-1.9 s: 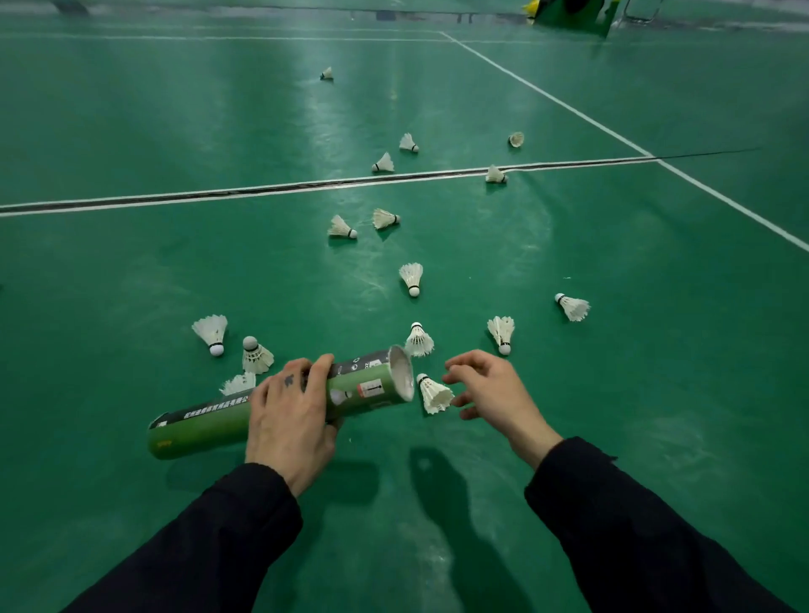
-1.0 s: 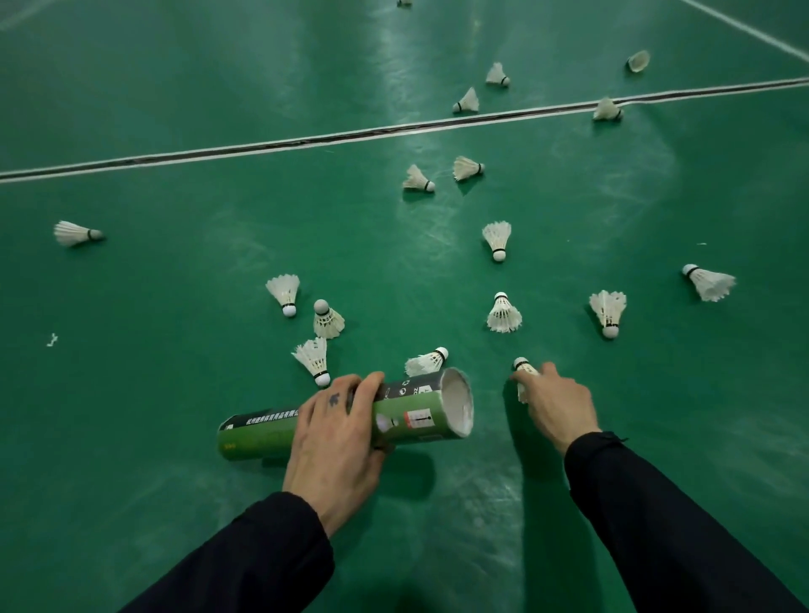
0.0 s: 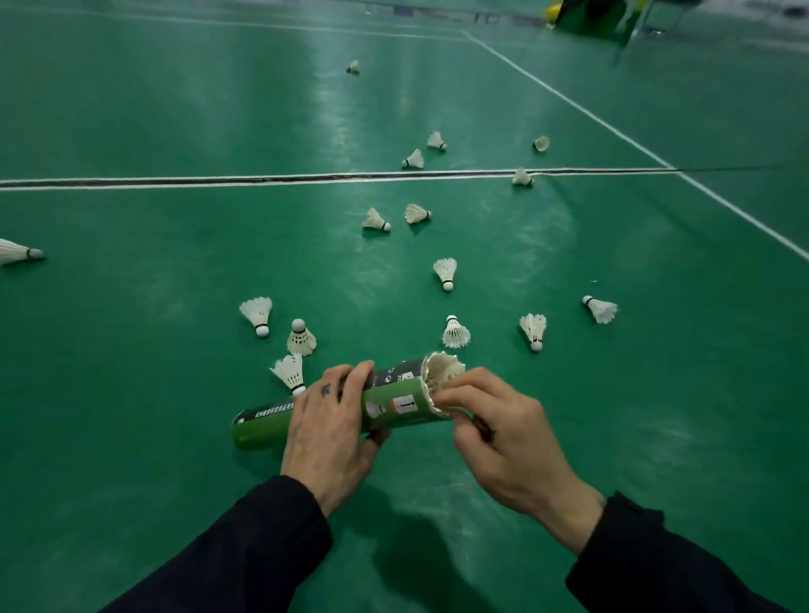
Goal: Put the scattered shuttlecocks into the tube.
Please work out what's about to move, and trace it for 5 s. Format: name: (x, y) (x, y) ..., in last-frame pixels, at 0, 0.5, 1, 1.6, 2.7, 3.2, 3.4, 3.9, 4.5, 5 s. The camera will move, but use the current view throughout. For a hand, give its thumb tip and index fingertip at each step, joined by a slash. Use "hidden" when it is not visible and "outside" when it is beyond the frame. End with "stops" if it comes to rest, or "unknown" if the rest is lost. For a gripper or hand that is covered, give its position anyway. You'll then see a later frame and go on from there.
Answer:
green shuttlecock tube: (344, 403) (274, 394) (231, 410) (197, 435) (232, 405) (215, 412) (213, 416) (146, 453) (138, 465) (183, 436)
white feather shuttlecock: (291, 373) (291, 373) (291, 373) (291, 373) (291, 373) (291, 373) (291, 373) (291, 373) (301, 391) (277, 367)
left hand: (385, 438)/(366, 368) (318, 426)/(300, 354) (275, 443)/(260, 371) (249, 457)/(215, 395) (278, 426)/(240, 365) (263, 432)/(231, 373) (263, 437)/(234, 376) (211, 450)/(171, 401) (202, 461)/(162, 411) (236, 459)/(201, 392)
right hand: (453, 412)/(433, 399) (328, 440)/(303, 416) (294, 439)/(277, 428) (397, 391)/(383, 389) (317, 400)/(298, 396) (302, 403)/(293, 407) (297, 410)/(277, 413) (291, 361)/(286, 351) (306, 378)/(303, 375) (300, 405)/(258, 404)

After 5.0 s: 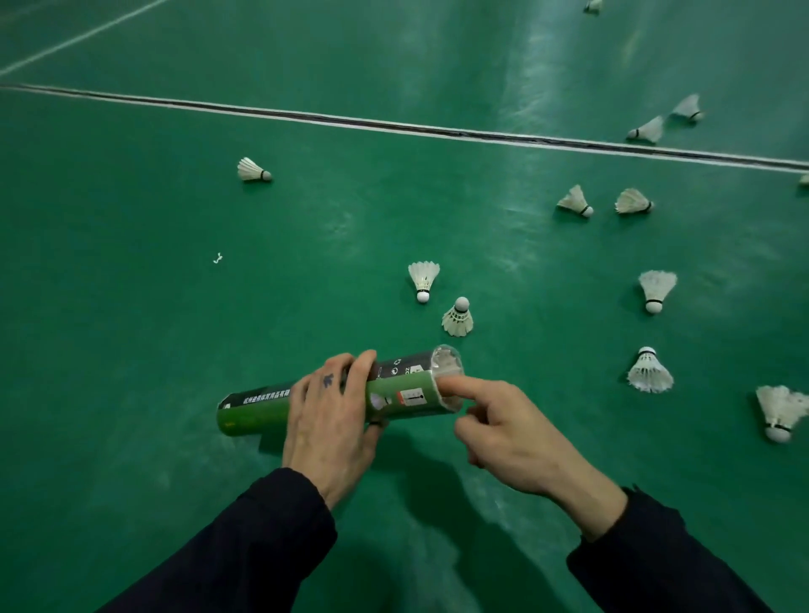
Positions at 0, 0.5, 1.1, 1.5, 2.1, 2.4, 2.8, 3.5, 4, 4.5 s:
green shuttlecock tube: (339, 394) (349, 400) (355, 394) (357, 392) (319, 392) (321, 394) (342, 403) (355, 402) (354, 408) (348, 405)
white feather shuttlecock: (458, 317) (458, 317) (458, 317) (458, 317) (450, 317) (481, 346) (519, 347) (473, 385) (463, 373) (467, 374)
left hand: (376, 434)/(364, 359) (381, 444)/(377, 368) (390, 437)/(380, 363) (392, 431)/(381, 360) (360, 413)/(345, 359) (359, 415)/(345, 358) (383, 428)/(362, 363) (394, 441)/(379, 368) (403, 437)/(379, 371) (396, 436)/(381, 366)
right hand: (463, 423)/(419, 403) (433, 449)/(408, 418) (442, 438)/(407, 412) (418, 409)/(407, 397) (456, 324)/(451, 309) (499, 357)/(499, 345) (488, 377)/(520, 339) (458, 424)/(430, 415) (453, 418)/(441, 411) (478, 410)/(484, 362)

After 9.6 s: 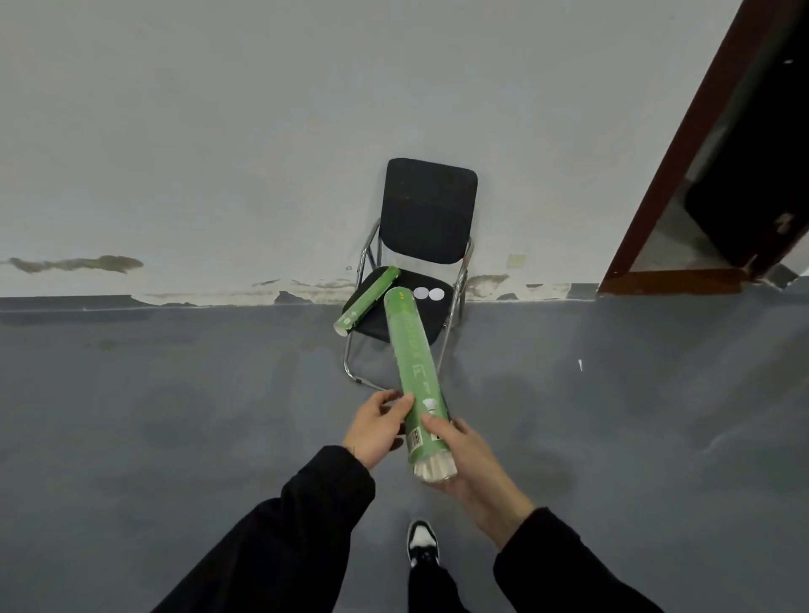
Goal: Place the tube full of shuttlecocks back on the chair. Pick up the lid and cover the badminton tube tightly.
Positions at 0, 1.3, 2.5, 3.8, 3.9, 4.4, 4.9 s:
green shuttlecock tube: (418, 377) (389, 233) (357, 230) (375, 236) stops
round white tube lid: (421, 293) (421, 293) (411, 256) (408, 230) (407, 228) (413, 227) (410, 222)
left hand: (410, 395)/(407, 395) (398, 251)/(394, 244) (378, 241)/(376, 247) (380, 229)/(386, 242) stops
right hand: (419, 420)/(419, 421) (414, 278)/(412, 277) (410, 257)/(410, 255) (406, 236)/(407, 228) (406, 234)/(407, 226) (410, 228)/(408, 226) (404, 228)/(406, 226)

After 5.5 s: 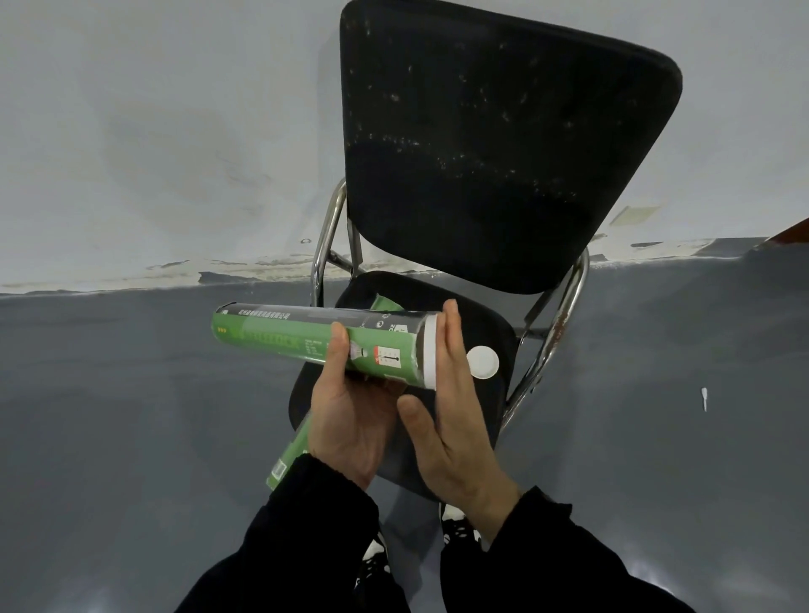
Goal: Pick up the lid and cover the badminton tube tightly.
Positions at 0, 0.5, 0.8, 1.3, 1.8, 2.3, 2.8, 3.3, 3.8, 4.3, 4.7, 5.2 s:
green shuttlecock tube: (324, 340) (311, 335) (304, 335) (324, 342) (323, 344) (324, 343) (335, 358) (323, 352) (326, 342) (306, 354) (330, 366) (125, 507)
round white tube lid: (432, 350) (435, 348) (437, 347) (439, 346) (444, 359) (457, 363) (465, 375) (450, 376) hidden hidden hidden hidden
left hand: (339, 330)/(384, 320) (333, 326)/(363, 324) (329, 324)/(353, 321) (344, 330)/(381, 327) (350, 334)/(396, 329) (354, 336)/(383, 332) (360, 347)/(387, 346) (362, 347)/(389, 341) (373, 343)/(396, 342) (362, 353)/(376, 349) (385, 392)/(389, 382) (86, 544)/(135, 511)
right hand: (407, 380)/(444, 306) (439, 368)/(438, 325) (429, 368)/(444, 308) (436, 365)/(455, 301) (421, 374)/(467, 313) (455, 368)/(454, 318) (461, 378)/(460, 334) (458, 375)/(428, 346) (423, 370)/(451, 317) (431, 370)/(431, 328) (375, 452)/(394, 373) outside/(202, 524)

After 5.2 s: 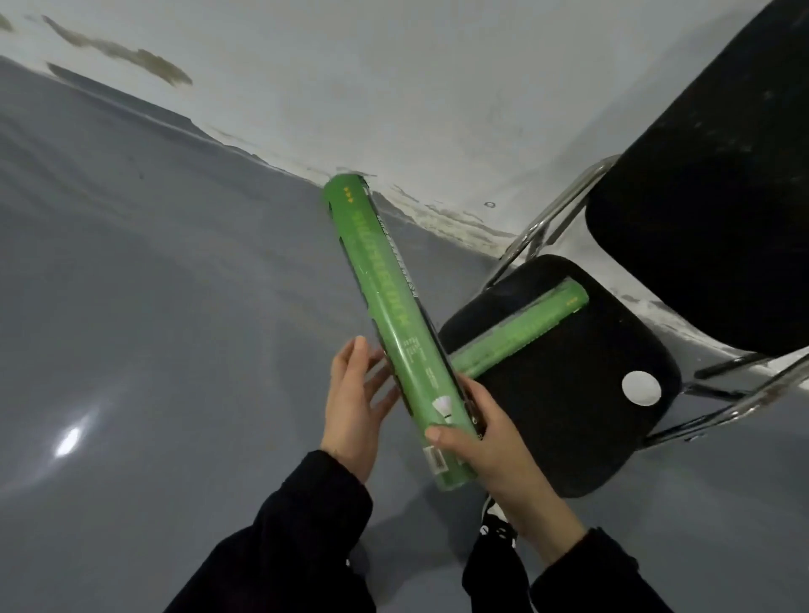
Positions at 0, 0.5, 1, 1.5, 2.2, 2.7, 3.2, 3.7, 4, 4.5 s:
green shuttlecock tube: (398, 329) (314, 442) (347, 415) (365, 404) (361, 422) (367, 421) (410, 450) (490, 509) (509, 524) (525, 515)
left hand: (365, 340)/(369, 340) (245, 320)/(247, 337) (307, 296)/(303, 315) (332, 292)/(334, 299) (350, 347)/(331, 342) (393, 463)/(392, 454) (433, 482)/(447, 472) (534, 553)/(519, 528) (560, 584)/(529, 535) (555, 567)/(548, 549)
right hand: (425, 439)/(438, 376) (358, 555)/(371, 487) (370, 512)/(388, 449) (373, 514)/(397, 443) (365, 502)/(375, 453) (376, 485)/(399, 456) (484, 578)/(501, 546) outside outside outside

